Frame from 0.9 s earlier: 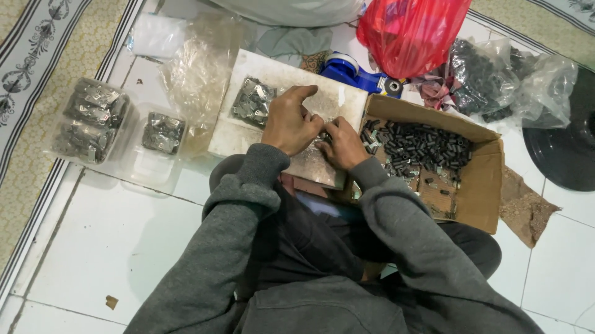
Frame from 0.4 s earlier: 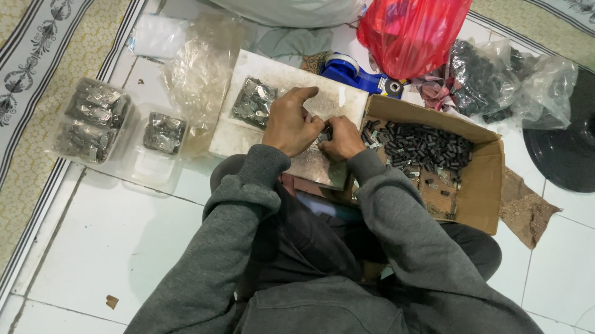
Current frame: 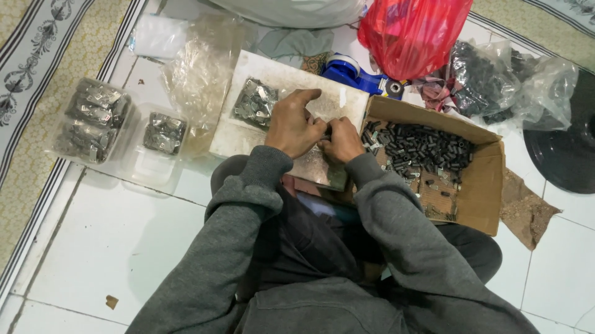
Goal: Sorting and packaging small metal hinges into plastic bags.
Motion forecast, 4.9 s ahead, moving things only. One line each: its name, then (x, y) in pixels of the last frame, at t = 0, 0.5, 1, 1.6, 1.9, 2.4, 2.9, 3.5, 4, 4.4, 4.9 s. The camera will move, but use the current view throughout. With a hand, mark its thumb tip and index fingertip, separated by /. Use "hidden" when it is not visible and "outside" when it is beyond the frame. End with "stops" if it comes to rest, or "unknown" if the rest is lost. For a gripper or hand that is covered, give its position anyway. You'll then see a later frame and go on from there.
clear plastic bag of metal hinges: (258, 104) (258, 104) (257, 105) (254, 106) (294, 107) (314, 132) (319, 133) (316, 138) (316, 112) (331, 96) (326, 118)
left hand: (316, 119)/(319, 93) (316, 120)/(319, 93) (316, 119)/(320, 92) (311, 112)/(316, 84) (296, 84)/(309, 83) (320, 99)/(307, 97) (316, 94)/(307, 92) (311, 105)/(303, 104) (308, 57)/(310, 57) (314, 121)/(323, 113) (313, 176)/(316, 174)
right hand: (325, 141)/(329, 129) (330, 137)/(336, 125) (314, 112)/(319, 98) (318, 100)/(328, 79) (320, 73)/(324, 70) (368, 87)/(358, 84) (356, 109)/(362, 98) (348, 114)/(354, 105) (355, 58)/(354, 54) (369, 116)/(361, 108) (346, 186)/(344, 181)

